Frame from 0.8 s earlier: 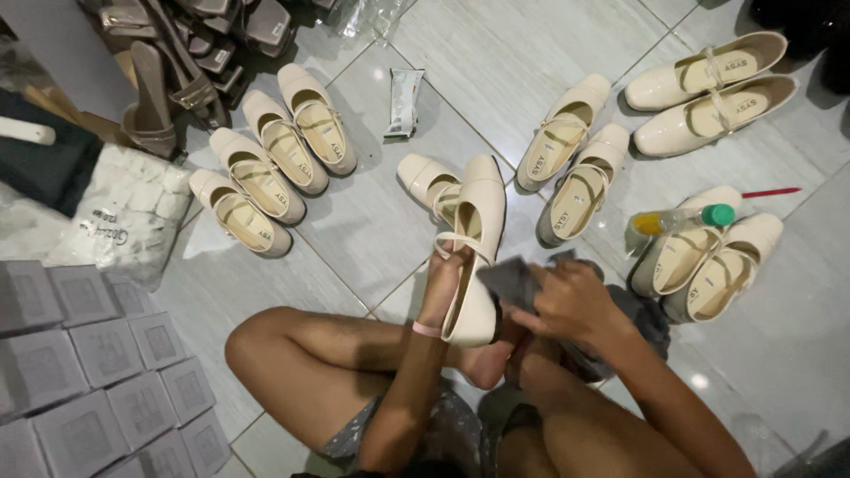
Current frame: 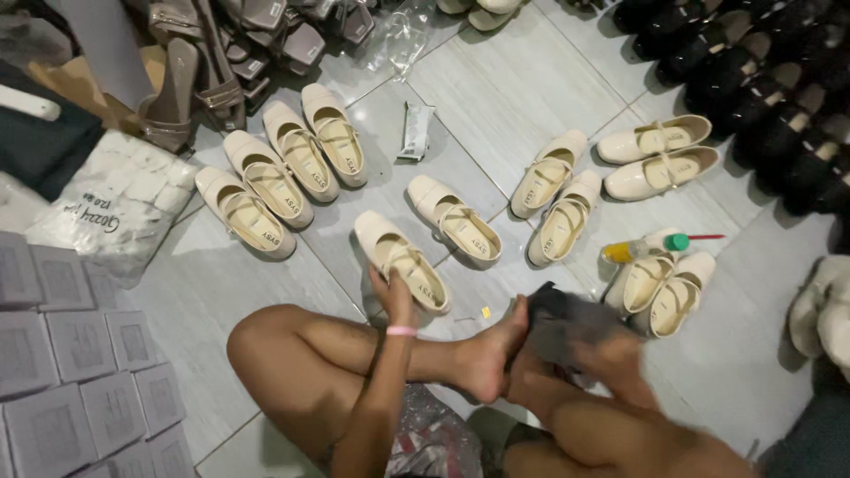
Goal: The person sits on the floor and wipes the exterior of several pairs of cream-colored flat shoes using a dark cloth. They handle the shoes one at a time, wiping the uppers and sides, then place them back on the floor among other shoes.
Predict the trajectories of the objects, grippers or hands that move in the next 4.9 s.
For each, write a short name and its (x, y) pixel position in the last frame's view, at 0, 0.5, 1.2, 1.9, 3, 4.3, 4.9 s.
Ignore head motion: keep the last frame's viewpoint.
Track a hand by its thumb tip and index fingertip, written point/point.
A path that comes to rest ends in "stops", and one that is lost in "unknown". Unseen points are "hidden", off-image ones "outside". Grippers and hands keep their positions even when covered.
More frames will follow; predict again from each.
cream flat shoe with strap: (400, 262) (402, 236) (423, 230) stops
cream flat shoe with strap: (547, 173) (547, 173) (554, 155) (467, 315) (476, 304) (474, 329) (443, 329)
dark gray cloth: (574, 325) outside (686, 318) (702, 365) (665, 337) (607, 366) (589, 363)
left hand: (395, 265)/(377, 252) (413, 245)/(368, 231) (557, 205)/(543, 184) (474, 368)/(450, 329) (486, 340)/(453, 311) (475, 359)/(444, 320) (453, 347)/(414, 321)
right hand: (518, 344)/(534, 343) (837, 398)/(821, 406) (656, 242)/(676, 240) (680, 231)/(686, 242) (701, 207)/(707, 223) (486, 343)/(496, 332) (456, 334)/(464, 338)

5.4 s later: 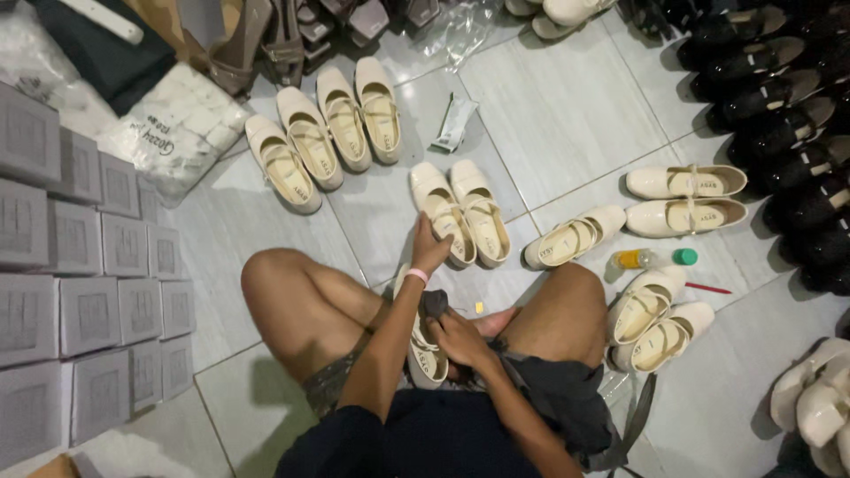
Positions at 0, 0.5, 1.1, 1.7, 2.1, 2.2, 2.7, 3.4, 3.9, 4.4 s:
cream flat shoe with strap: (479, 211) (490, 197) stops
cream flat shoe with strap: (421, 335) (420, 316) (415, 317) (422, 314) (422, 313) (424, 316) (423, 317) (414, 284) (417, 281) (431, 310)
dark gray cloth: (551, 385) (550, 384) (553, 374) (558, 373) (556, 376) (556, 376) (564, 377) (548, 303) (553, 304) (617, 354)
left hand: (452, 232)/(423, 208) (431, 364)/(400, 319) (425, 380)/(396, 320) (420, 374)/(394, 312) (421, 375)/(395, 311) (424, 374)/(397, 311) (406, 304)/(396, 284) (411, 286)/(404, 270) (412, 286)/(404, 269) (435, 311)/(420, 273)
right hand: (433, 320)/(433, 313) (433, 321)/(439, 319) (431, 321)/(440, 319) (436, 317)/(446, 319) (436, 317)/(446, 319) (434, 320)/(443, 321) (470, 290)/(489, 302) (490, 228)/(505, 235) (492, 221)/(508, 231) (664, 253)/(698, 261)

